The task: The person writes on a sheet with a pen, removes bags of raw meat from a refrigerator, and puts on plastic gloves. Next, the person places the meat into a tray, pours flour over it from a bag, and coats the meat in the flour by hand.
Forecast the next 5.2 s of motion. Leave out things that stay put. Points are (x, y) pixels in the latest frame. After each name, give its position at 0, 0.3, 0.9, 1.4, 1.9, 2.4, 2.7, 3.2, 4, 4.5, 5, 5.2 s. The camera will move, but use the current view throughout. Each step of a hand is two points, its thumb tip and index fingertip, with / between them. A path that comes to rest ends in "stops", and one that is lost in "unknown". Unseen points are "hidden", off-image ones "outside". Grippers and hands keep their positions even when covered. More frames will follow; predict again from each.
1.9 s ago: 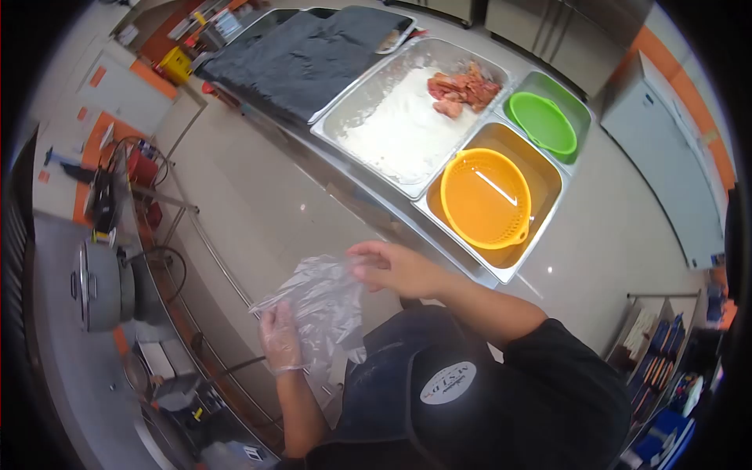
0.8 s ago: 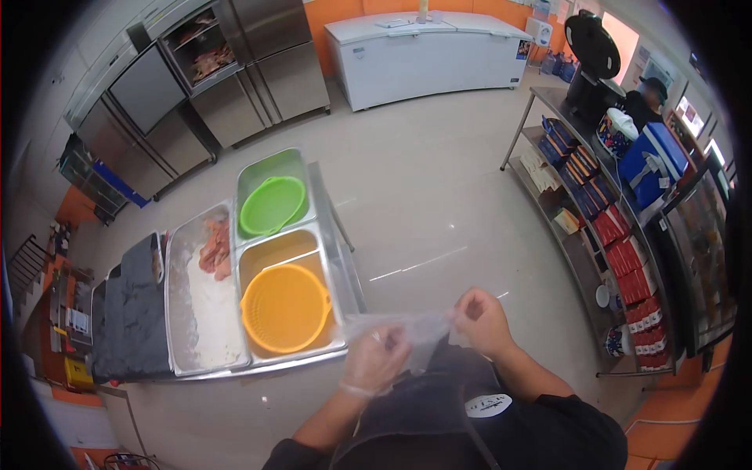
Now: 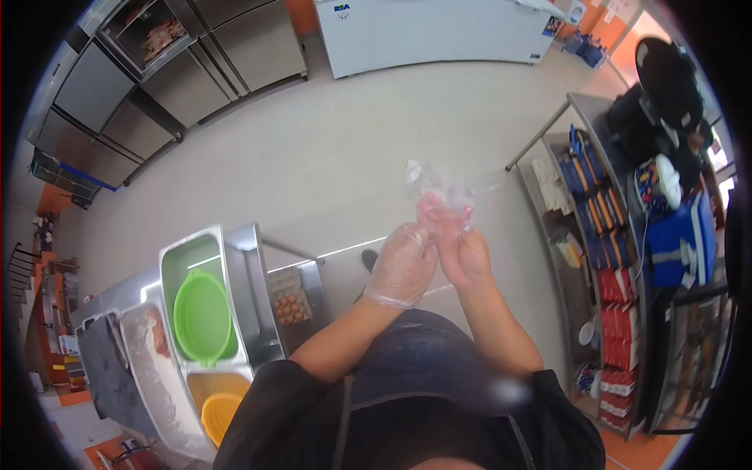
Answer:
clear bag of raw chicken: hidden hidden hidden hidden hidden hidden hidden hidden hidden hidden (160, 21) (148, 33)
left hand: (429, 247)/(438, 231) (388, 105)/(388, 88) (259, 53)/(262, 54) (202, 69)/(204, 70) (173, 59)/(174, 58) (160, 46)/(157, 47) (159, 44)/(155, 44) (154, 50)/(151, 50) (142, 124)/(141, 128) (139, 93)/(138, 96) (140, 61)/(143, 57) (137, 49)/(146, 40)
right hand: (461, 208)/(442, 191) (405, 86)/(376, 88) (269, 33)/(257, 43) (202, 60)/(191, 78) (174, 44)/(174, 54) (159, 43)/(167, 41) (161, 40)/(172, 36) (159, 27)/(158, 30) outside outside (156, 28)/(162, 22) (140, 44)/(149, 36)

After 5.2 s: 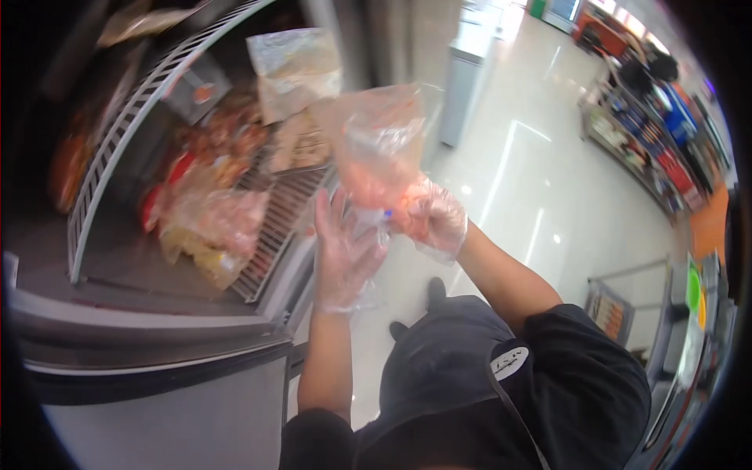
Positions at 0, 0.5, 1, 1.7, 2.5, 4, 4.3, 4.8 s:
clear bag of raw chicken: (374, 153) (630, 252) (684, 331) (711, 356) (710, 357) (705, 346) (710, 337) (711, 340)
left hand: (384, 248)/(330, 196) (637, 270)/(636, 252) (686, 343)/(684, 340) (705, 358)/(698, 367) (653, 284)/(647, 283) (709, 345)/(708, 344) (716, 328)/(714, 332) (717, 328)/(715, 332)
right hand: (415, 212)/(388, 166) (636, 305)/(645, 282) (679, 356)/(679, 354) unknown

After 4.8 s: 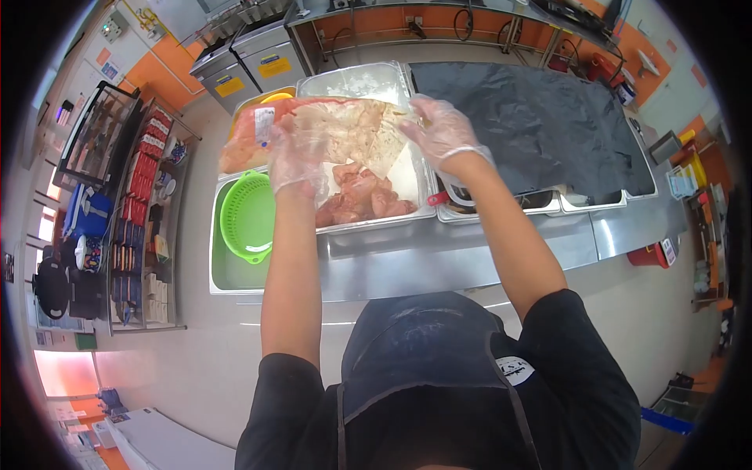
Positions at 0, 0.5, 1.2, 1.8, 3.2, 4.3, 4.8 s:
clear bag of raw chicken: (315, 132) (345, 105) (450, 105) (486, 104) (503, 183) (503, 183) hidden
black plastic sheet: (529, 129) (538, 129) (570, 129) (554, 127) (560, 119) stops
metal tray of breadcrumbs: hidden hidden hidden hidden hidden (640, 247) (625, 229)
left hand: (277, 127)/(289, 119) (346, 100)/(331, 85) (446, 124)/(432, 99) (495, 128)/(474, 100) (468, 326)/(465, 312) (579, 310)/(573, 309) (599, 244)/(599, 247)
right hand: (407, 134)/(412, 109) (506, 176)/(507, 175) (524, 116)/(526, 109) (533, 153)/(527, 146) (575, 281)/(574, 269) (599, 402)/(594, 404) (635, 341)/(631, 343)

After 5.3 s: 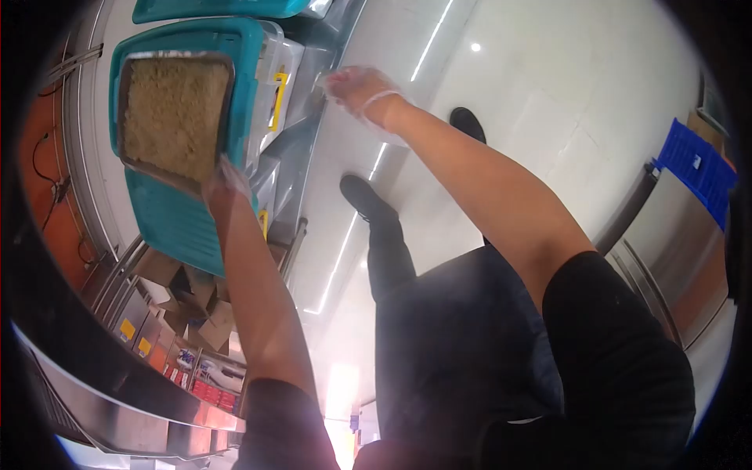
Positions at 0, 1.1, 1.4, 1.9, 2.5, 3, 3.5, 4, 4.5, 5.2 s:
metal tray of breadcrumbs: (174, 117) (208, 237) (208, 237) (208, 237) hidden hidden hidden hidden hidden hidden
teal storage box lid: (194, 94) (136, 136) (128, 133) (119, 140) hidden hidden hidden hidden hidden hidden
clear bag of flour: hidden (231, 98) (208, 106) (196, 112) (521, 292) outside outside outside hidden hidden
left hand: (222, 165)/(222, 169) (161, 200)/(141, 203) (152, 195)/(135, 198) (151, 195)/(136, 202) (457, 301)/(428, 210) unknown
right hand: (326, 92)/(328, 97) (179, 167)/(180, 153) (205, 88)/(218, 83) (188, 105)/(186, 102) (552, 346)/(526, 329) outside outside outside unknown

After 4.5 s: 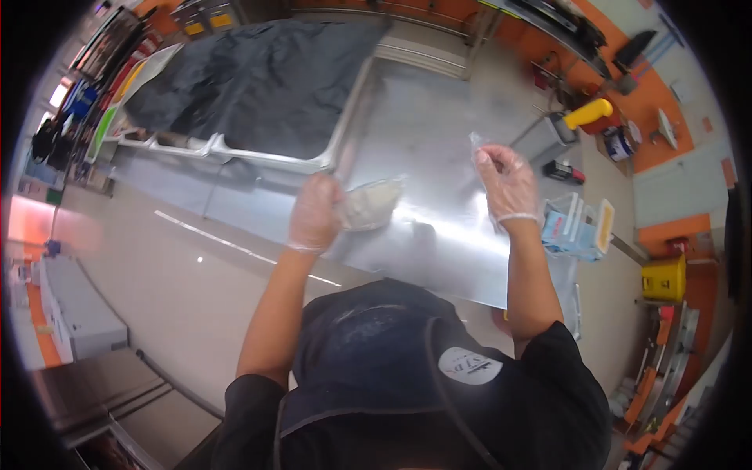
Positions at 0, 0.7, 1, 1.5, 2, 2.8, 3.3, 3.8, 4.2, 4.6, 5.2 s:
clear bag of flour: (369, 204) (401, 192) (389, 194) (376, 179) (368, 179) (378, 186) (389, 182) (399, 178) (376, 185) (300, 191) (101, 193)
yellow-handled knife: (580, 117) (583, 117) (646, 107) (472, 205) (417, 240) (535, 140) (621, 148) (582, 102) stops
left hand: (329, 206)/(334, 197) (384, 180)/(378, 173) (365, 179)/(355, 172) (357, 148)/(351, 146) (348, 150)/(342, 149) (362, 169)/(356, 162) (376, 175)/(368, 164) (368, 169)/(368, 165) (353, 173)/(354, 172) (245, 185)/(253, 169) (79, 200)/(84, 184)
right hand: (480, 158)/(482, 152) (599, 108)/(610, 98) (682, 119)/(688, 120) (472, 243)/(474, 219) (433, 298)/(435, 270) (534, 181)/(543, 160) (653, 174)/(648, 168) (591, 93)/(591, 87) (536, 94)/(536, 75) (311, 244)/(308, 200) (142, 238)/(132, 210)

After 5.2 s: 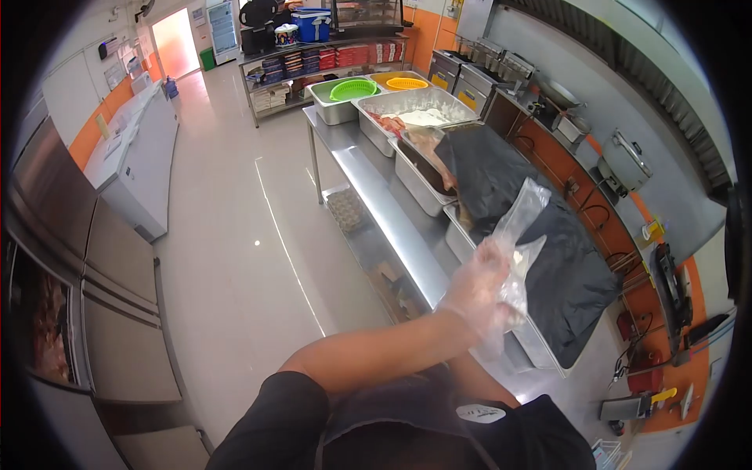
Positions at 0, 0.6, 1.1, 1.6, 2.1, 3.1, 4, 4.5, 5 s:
clear bag of flour: (512, 282) (421, 115) (421, 83) (393, 81) (394, 78) (388, 69) stops
left hand: (505, 260)/(507, 243) (415, 68)/(416, 67) (409, 65)/(409, 68) (393, 80)/(396, 84) (398, 66)/(405, 67) (394, 61)/(398, 62) (395, 55)/(397, 56) stops
right hand: (421, 312)/(446, 282) (394, 148)/(411, 129) (414, 91)/(428, 96) (398, 74)/(405, 83) (402, 72)/(406, 80) (404, 63)/(403, 60) (406, 61)/(405, 60) (409, 62)/(409, 63) (412, 70)/(411, 68)

